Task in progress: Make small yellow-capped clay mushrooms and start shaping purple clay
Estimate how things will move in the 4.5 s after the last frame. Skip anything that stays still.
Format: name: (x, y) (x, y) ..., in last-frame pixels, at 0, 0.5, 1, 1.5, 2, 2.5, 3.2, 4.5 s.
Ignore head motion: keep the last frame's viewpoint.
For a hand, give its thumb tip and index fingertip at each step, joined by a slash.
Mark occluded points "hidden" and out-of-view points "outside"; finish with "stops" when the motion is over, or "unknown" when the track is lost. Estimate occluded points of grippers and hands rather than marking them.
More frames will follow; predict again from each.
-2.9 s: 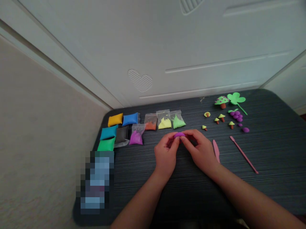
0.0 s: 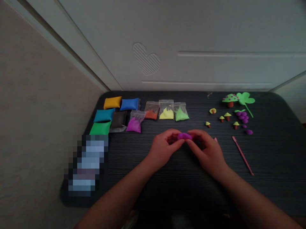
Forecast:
purple clay disc: (185, 136) (185, 137) (169, 145) (170, 140) (172, 136) (182, 127) stops
left hand: (186, 142)/(184, 136) (185, 142)/(185, 137) (161, 122)/(185, 124) (172, 124)/(197, 117) (153, 111)/(176, 103) (184, 131)/(185, 129) (182, 129)/(181, 125) (181, 131)/(182, 124)
right hand: (188, 141)/(187, 134) (188, 141)/(185, 137) (180, 161)/(172, 150) (189, 133)/(182, 110) (178, 136)/(176, 129) (186, 131)/(184, 127) (184, 130)/(187, 128) (185, 132)/(184, 128)

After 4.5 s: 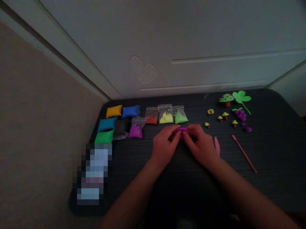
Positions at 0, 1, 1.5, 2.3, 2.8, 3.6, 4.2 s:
purple clay disc: (182, 130) (181, 131) (181, 139) (181, 141) stops
left hand: (181, 133)/(181, 127) (179, 132)/(180, 129) (175, 139)/(179, 136) (179, 148)/(183, 145) (179, 148)/(182, 145) (176, 145)/(181, 143) (176, 146)/(180, 145)
right hand: (185, 134)/(184, 130) (183, 134)/(183, 131) (187, 138)/(184, 133) (186, 148)/(183, 145) (185, 148)/(184, 146) (183, 148)/(183, 145) (182, 149)/(181, 145)

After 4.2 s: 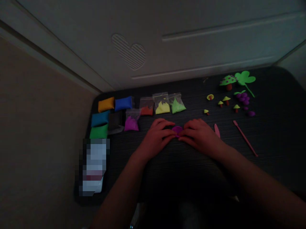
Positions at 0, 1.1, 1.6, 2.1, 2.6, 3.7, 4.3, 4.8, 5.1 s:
purple clay disc: (177, 131) (178, 132) (179, 132) (178, 132) (181, 140) (182, 134) (180, 126) (177, 128) (180, 127)
left hand: (174, 136)/(177, 135) (175, 138)/(177, 137) (176, 139)/(179, 136) (175, 137)/(179, 134) (179, 145)/(179, 141) (179, 141)/(176, 120) (173, 126)/(174, 122) (176, 131)/(176, 128) (176, 129)/(180, 125)
right hand: (180, 139)/(179, 135) (180, 140)/(180, 137) (181, 140)/(181, 138) (181, 139)/(181, 136) (182, 145)/(181, 143) (187, 133)/(186, 137) (188, 132)/(180, 126) (183, 132)/(181, 127) (183, 129)/(181, 126)

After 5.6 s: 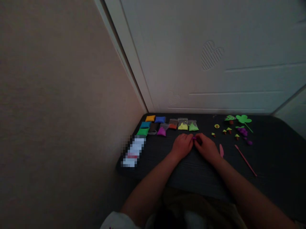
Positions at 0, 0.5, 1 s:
purple clay disc: (195, 137) (192, 141) (196, 108)
left hand: (193, 141)/(194, 140) (190, 143)/(191, 141) (194, 109)/(194, 107)
right hand: (196, 142)/(195, 140) (194, 143)/(192, 141) (199, 108)/(199, 107)

